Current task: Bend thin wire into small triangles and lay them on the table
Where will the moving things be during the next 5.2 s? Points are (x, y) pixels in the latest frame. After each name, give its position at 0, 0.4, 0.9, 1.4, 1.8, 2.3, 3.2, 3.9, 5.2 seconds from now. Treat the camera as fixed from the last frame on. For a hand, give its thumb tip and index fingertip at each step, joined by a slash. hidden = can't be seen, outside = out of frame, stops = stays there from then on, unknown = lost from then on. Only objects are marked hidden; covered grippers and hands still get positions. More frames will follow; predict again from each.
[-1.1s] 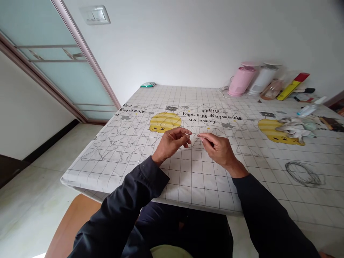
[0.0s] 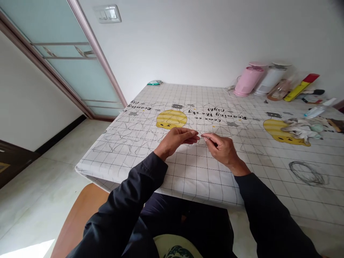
short thin silver wire: (200, 138) (197, 138) (199, 138) (198, 138) (198, 139) (196, 137) (173, 154) hidden hidden
left hand: (197, 131)/(198, 134) (193, 133)/(193, 133) (195, 133)/(195, 133) (195, 132)/(196, 133) (195, 135)/(195, 133) (192, 133)/(193, 137) (182, 205)/(189, 197) (186, 190)/(187, 173) (203, 183)/(210, 165)
right hand: (205, 139)/(201, 137) (204, 140)/(199, 139) (205, 140)/(200, 140) (205, 140)/(200, 139) (205, 139)/(200, 139) (205, 139)/(200, 139) (175, 154)/(174, 157) (196, 162)/(195, 167) (340, 169)/(334, 168)

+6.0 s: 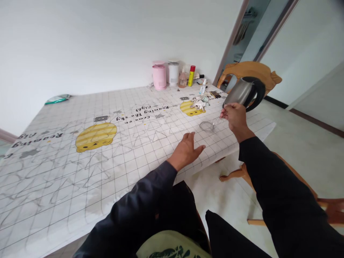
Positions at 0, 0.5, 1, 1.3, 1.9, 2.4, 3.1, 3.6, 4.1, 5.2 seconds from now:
short thin silver wire: (218, 120) (215, 123) (216, 125) (217, 122) (228, 116) (182, 128) (131, 124) (134, 123) (136, 127) (133, 137)
left hand: (203, 147)/(196, 134) (215, 131)/(208, 125) (212, 131)/(211, 127) (207, 128)/(210, 132) (210, 138)/(212, 127) (179, 131)/(181, 130) (123, 127)/(130, 138) (126, 130)/(131, 130) (132, 133)/(136, 133) (131, 142)/(135, 147)
right hand: (222, 103)/(225, 106) (216, 110)/(221, 114) (220, 115)/(224, 118) (221, 115)/(226, 118) (231, 107)/(238, 110) (189, 117)/(192, 122) (133, 122)/(145, 128) (141, 116)/(141, 121) (141, 120)/(139, 122) (138, 138)/(135, 142)

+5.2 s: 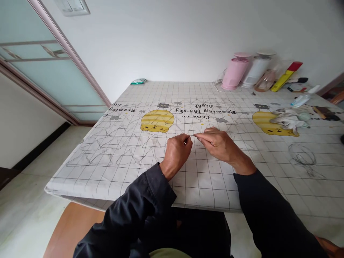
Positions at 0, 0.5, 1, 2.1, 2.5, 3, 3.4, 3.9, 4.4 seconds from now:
left hand: (189, 139)/(191, 146) (189, 138)/(192, 143) (187, 138)/(191, 143) (192, 131)/(191, 135) (194, 138)/(194, 143) (190, 143)/(190, 147) (188, 142)/(190, 147) (190, 145)/(191, 150) (189, 145)/(191, 150)
right hand: (199, 138)/(193, 141) (200, 139)/(195, 142) (205, 140)/(205, 151) (204, 127)/(199, 133) (216, 120)/(207, 130) (202, 132)/(201, 131) (198, 134)/(199, 135) (198, 132)/(201, 135) (200, 130)/(201, 132)

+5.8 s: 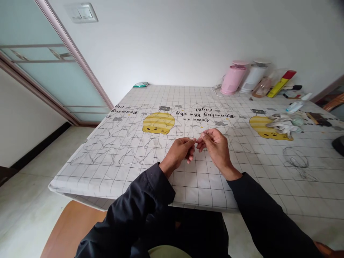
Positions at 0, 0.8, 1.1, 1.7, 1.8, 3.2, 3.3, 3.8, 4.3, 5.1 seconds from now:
short thin silver wire: (198, 140) (198, 136) (196, 137) (197, 138) (196, 139) (199, 141) (198, 139) (198, 137) (194, 141) (192, 144)
left hand: (198, 138)/(193, 148) (194, 133)/(188, 143) (196, 136)/(190, 143) (195, 137)/(191, 144) (194, 138)/(191, 144) (198, 146)/(194, 150) (197, 142)/(193, 148) (196, 136)/(187, 136) (191, 139)/(194, 134) (189, 139)/(192, 144)
right hand: (202, 132)/(204, 135) (206, 129)/(207, 134) (200, 133)/(200, 139) (200, 135)/(199, 144) (200, 135)/(203, 147) (200, 136)/(207, 145) (199, 136)/(204, 143) (199, 136)/(202, 143) (196, 145)/(198, 152) (194, 148)/(197, 154)

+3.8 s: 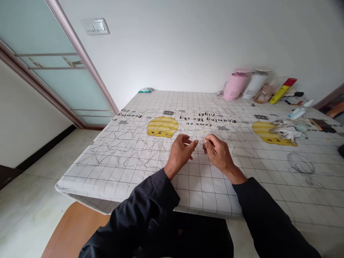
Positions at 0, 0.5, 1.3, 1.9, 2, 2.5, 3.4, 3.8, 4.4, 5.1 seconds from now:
short thin silver wire: (202, 141) (199, 144) (196, 147) (197, 144) (197, 144) (197, 144) (196, 144) (196, 147) (198, 147) (195, 149)
left hand: (200, 140)/(191, 140) (196, 142)/(198, 138) (194, 142)/(196, 147) (190, 138)/(192, 141) (190, 139)/(192, 143) (191, 140)/(191, 142) (192, 143)/(190, 140) (192, 149)/(197, 146) (191, 143)/(187, 129) (192, 141)/(195, 147)
right hand: (204, 140)/(206, 147) (201, 148)/(202, 155) (198, 152)/(201, 158) (204, 146)/(206, 152) (202, 149)/(205, 155) (202, 147)/(206, 153) (201, 148)/(206, 154) (199, 153)/(203, 158) (203, 149)/(206, 156) (200, 152)/(203, 161)

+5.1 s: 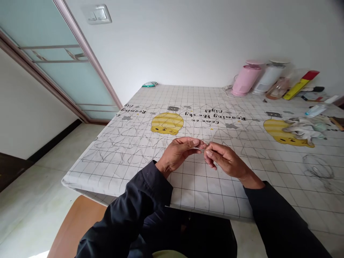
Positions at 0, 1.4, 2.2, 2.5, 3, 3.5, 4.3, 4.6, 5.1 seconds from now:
short thin silver wire: (202, 148) (211, 143) (201, 162) (190, 162) (193, 155) hidden hidden hidden hidden
left hand: (199, 140)/(202, 147) (196, 144)/(200, 140) (160, 191)/(164, 182) (164, 195)/(170, 188) (167, 199)/(174, 187) (190, 193)/(187, 172) (189, 192)/(187, 172) (186, 189)/(187, 171) (187, 187)/(187, 173)
right hand: (207, 152)/(210, 161) (216, 143)/(219, 151) (201, 162)/(208, 171) (191, 164)/(202, 169) (194, 157)/(201, 164) (187, 180)/(184, 159) (195, 185)/(193, 163) (266, 204)/(259, 187) outside

